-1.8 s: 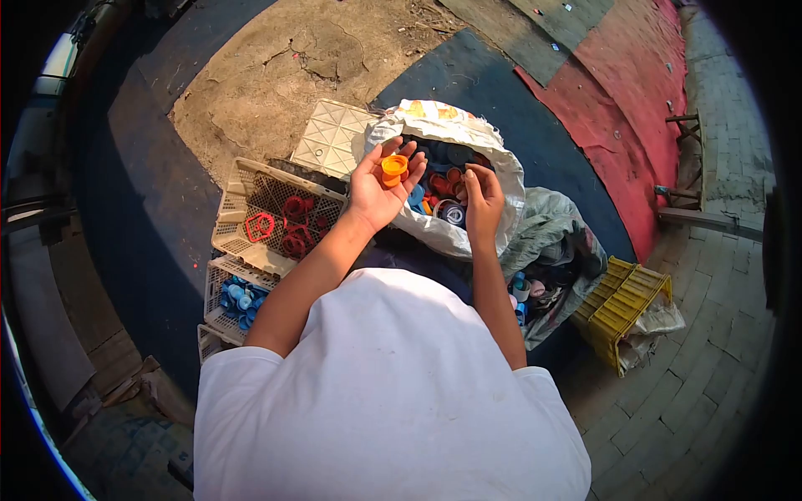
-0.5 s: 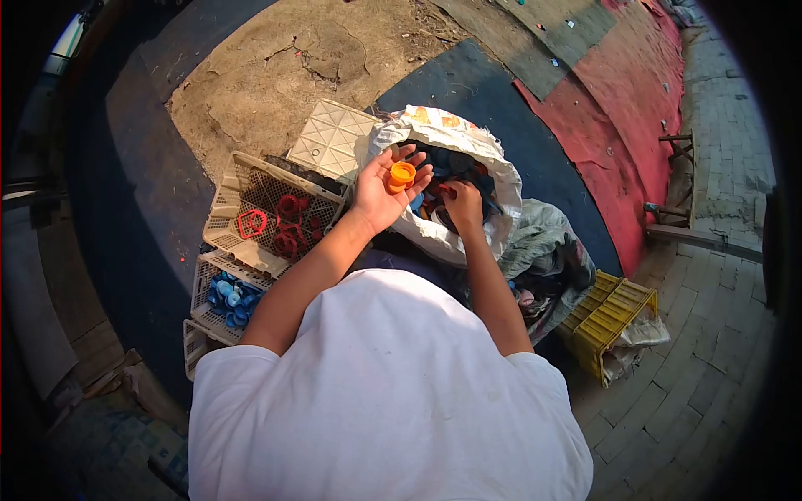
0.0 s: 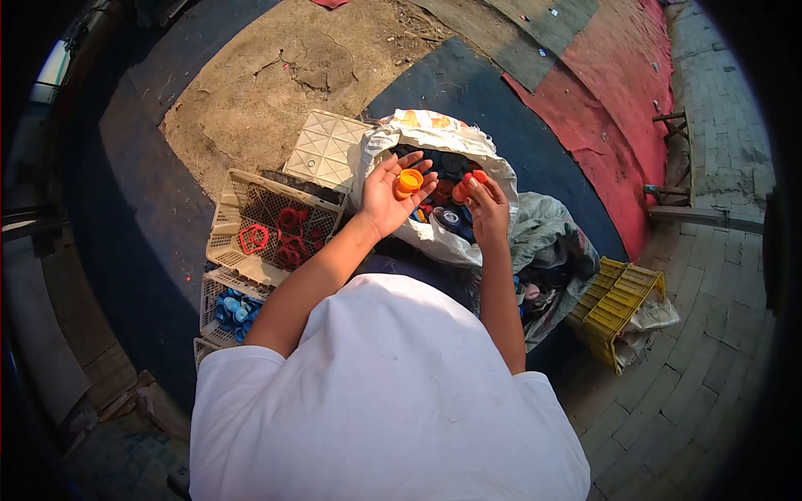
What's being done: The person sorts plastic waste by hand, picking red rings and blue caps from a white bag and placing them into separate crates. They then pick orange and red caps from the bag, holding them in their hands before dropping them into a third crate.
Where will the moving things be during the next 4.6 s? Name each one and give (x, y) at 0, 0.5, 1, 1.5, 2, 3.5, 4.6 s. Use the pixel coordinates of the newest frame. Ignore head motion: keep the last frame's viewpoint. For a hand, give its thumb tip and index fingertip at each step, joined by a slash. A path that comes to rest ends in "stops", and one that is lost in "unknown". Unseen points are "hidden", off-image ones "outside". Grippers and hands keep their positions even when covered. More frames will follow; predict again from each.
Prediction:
handful of orange and red caps: (407, 183) (424, 184) (424, 182) (420, 184) (414, 185) (408, 187) (394, 191)
left hand: (394, 156)/(418, 154) (414, 155)/(436, 157) (415, 157)/(431, 157) (416, 159)/(428, 160) (408, 159)/(421, 160) (396, 163)/(417, 162) (373, 167)/(399, 161)
right hand: (475, 183)/(476, 174) (461, 174)/(464, 163) (479, 174)/(472, 165) (483, 176)/(478, 170) (475, 186)/(468, 183) (445, 197)/(449, 198) (413, 203)/(417, 185)

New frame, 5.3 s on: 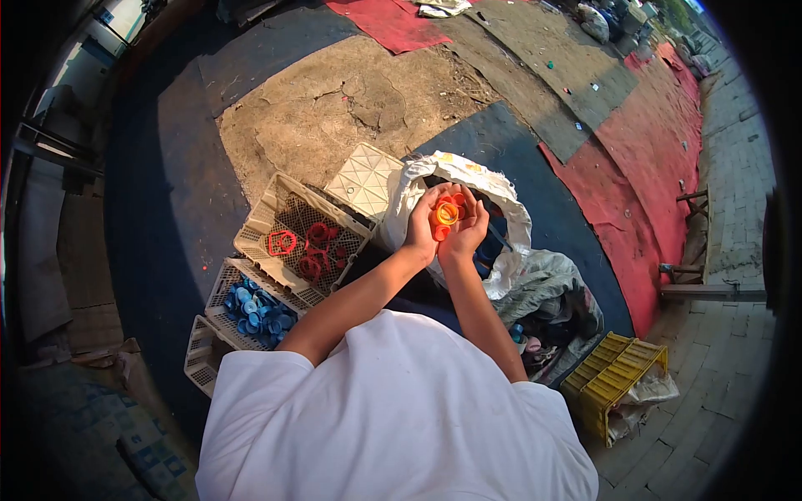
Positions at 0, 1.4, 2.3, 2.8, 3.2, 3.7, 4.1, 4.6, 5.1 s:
handful of orange and red caps: (447, 214) (459, 236) (462, 245) (464, 246) (462, 244) (457, 236) (438, 229) (361, 271) (267, 346)
left hand: (432, 191)/(449, 185) (443, 217)/(459, 215) (459, 214)/(476, 223) (464, 216)/(482, 224) (461, 213)/(477, 217) (457, 208)/(473, 211) (431, 206)/(451, 200) (331, 270)/(348, 250) (229, 375)/(230, 362)
right hand: (481, 202)/(462, 187) (471, 234)/(490, 220) (460, 243)/(458, 234) (458, 251)/(461, 239) (457, 220)/(465, 223) (501, 222)/(513, 221) (488, 222)/(465, 206) (388, 252)/(366, 242) (245, 354)/(237, 342)

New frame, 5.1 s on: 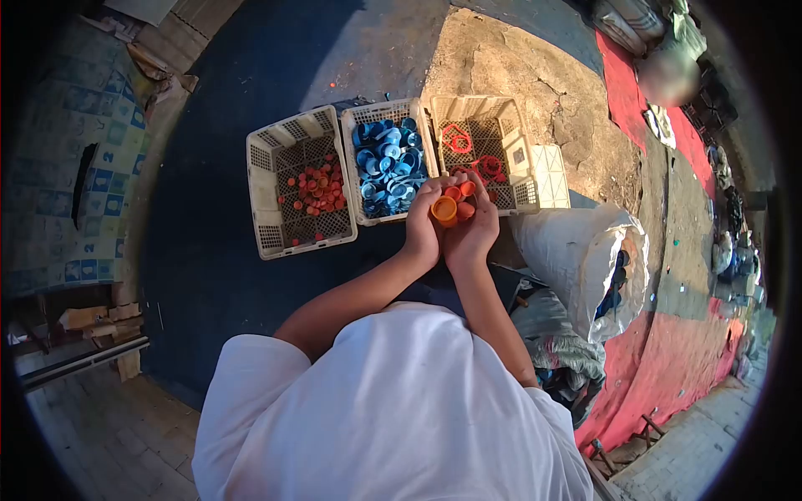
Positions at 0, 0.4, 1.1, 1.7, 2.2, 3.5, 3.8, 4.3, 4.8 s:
handful of orange and red caps: (452, 204) (352, 198) (322, 190) (311, 187) (311, 187) hidden hidden hidden hidden
left hand: (434, 191)/(451, 182) (306, 187)/(321, 175) (279, 186)/(294, 178) (275, 203)/(295, 195) (271, 219)/(288, 211) (572, 253)/(575, 261) (592, 242)/(595, 250) (617, 237)/(612, 247) (618, 232)/(617, 246)
right hand: (483, 196)/(470, 175) (345, 177)/(339, 168) (312, 168)/(304, 173) (317, 174)/(324, 181) (405, 199)/(395, 201) (575, 343)/(568, 332) (584, 329)/(582, 323) (614, 282)/(618, 282) (605, 254)/(620, 248)

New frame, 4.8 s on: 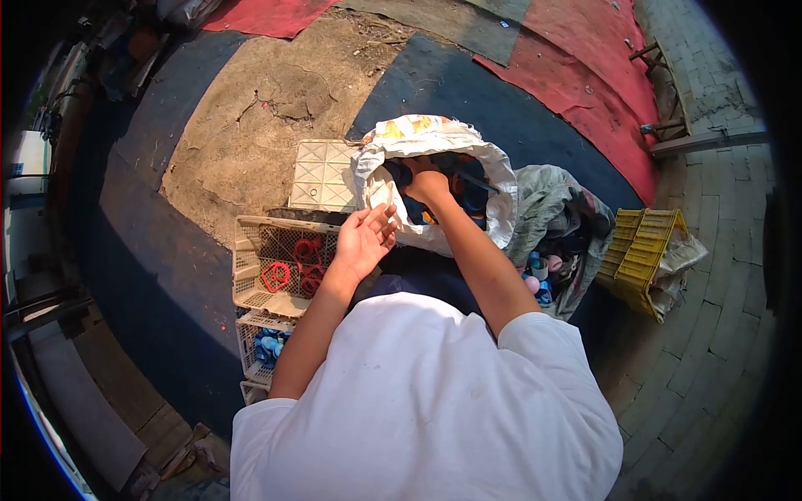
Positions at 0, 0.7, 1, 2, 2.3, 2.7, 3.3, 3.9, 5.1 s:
handful of blue caps: hidden (424, 180) (447, 175) (444, 183) (438, 175) (448, 177) (443, 179) (443, 181) (412, 194)
left hand: (366, 211)/(387, 205) (362, 197)/(381, 192) (404, 175)/(408, 166) (432, 160)/(434, 155) (435, 159)/(430, 149) (441, 168)/(432, 153) (410, 159)/(423, 156) (384, 157)/(404, 152) (387, 169)/(414, 160)
right hand: (405, 191)/(405, 158) (421, 185)/(431, 164) (449, 185)/(462, 166) (461, 186)/(461, 176) (446, 191)/(456, 172) (446, 192)/(463, 173) (460, 196)/(461, 174) (477, 204)/(465, 185) (419, 208)/(438, 164)

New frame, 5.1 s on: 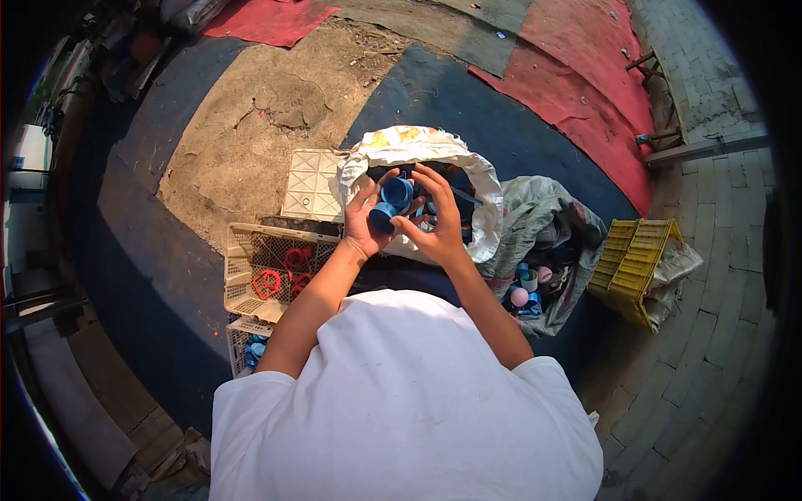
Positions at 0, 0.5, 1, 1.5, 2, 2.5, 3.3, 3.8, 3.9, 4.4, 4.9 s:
handful of blue caps: (391, 204) (376, 209) (383, 206) (385, 210) (376, 205) (373, 204) (373, 199) (374, 199) (372, 199) (377, 197) (362, 212)
blue lid with orange inside: hidden hidden hidden hidden hidden hidden (442, 190) (448, 191) (437, 189) (391, 186) (361, 202)
left hand: (368, 179)/(395, 171) (359, 186)/(380, 177) (360, 183)/(382, 175) (356, 176)/(394, 171) (353, 184)/(373, 175) (354, 184)/(371, 174) (352, 181)/(368, 170) (352, 181)/(370, 171) (350, 181)/(369, 170) (341, 179)/(373, 165) (318, 212)/(342, 192)
right hand: (396, 218)/(415, 174) (431, 217)/(434, 197) (434, 205)/(443, 183) (383, 225)/(368, 194) (421, 185)/(418, 170) (396, 225)/(395, 206) (452, 188)/(443, 180) (432, 194)/(446, 168) (420, 193)/(439, 163) (406, 185)/(406, 161) (351, 210)/(366, 185)

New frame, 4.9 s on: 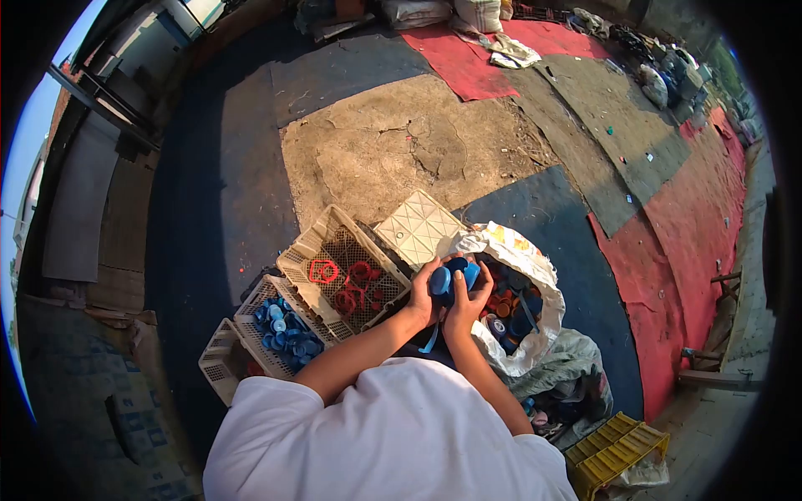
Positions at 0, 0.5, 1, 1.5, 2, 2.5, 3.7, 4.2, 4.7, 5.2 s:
handful of blue caps: (451, 278) (376, 295) (311, 331) (293, 341) (286, 331) stops
blue lid with orange inside: (469, 273) (382, 285) hidden hidden hidden hidden hidden hidden hidden hidden
left hand: (435, 257)/(460, 256) (336, 298)/(357, 284) (258, 348)/(266, 334) (239, 362)/(250, 349) (244, 363)/(262, 353) (255, 363)/(265, 358) (377, 329)/(386, 330) (479, 324)/(483, 321) (471, 333)/(477, 326) (479, 327)/(487, 320)
right hand: (460, 273)/(478, 263) (375, 284)/(383, 274) (278, 329)/(283, 328) (263, 341)/(264, 344) (264, 342)/(273, 342) (269, 355)/(276, 349) (495, 368)/(493, 362) (512, 323)/(512, 319) (505, 313)/(504, 312) (511, 315)/(515, 309)

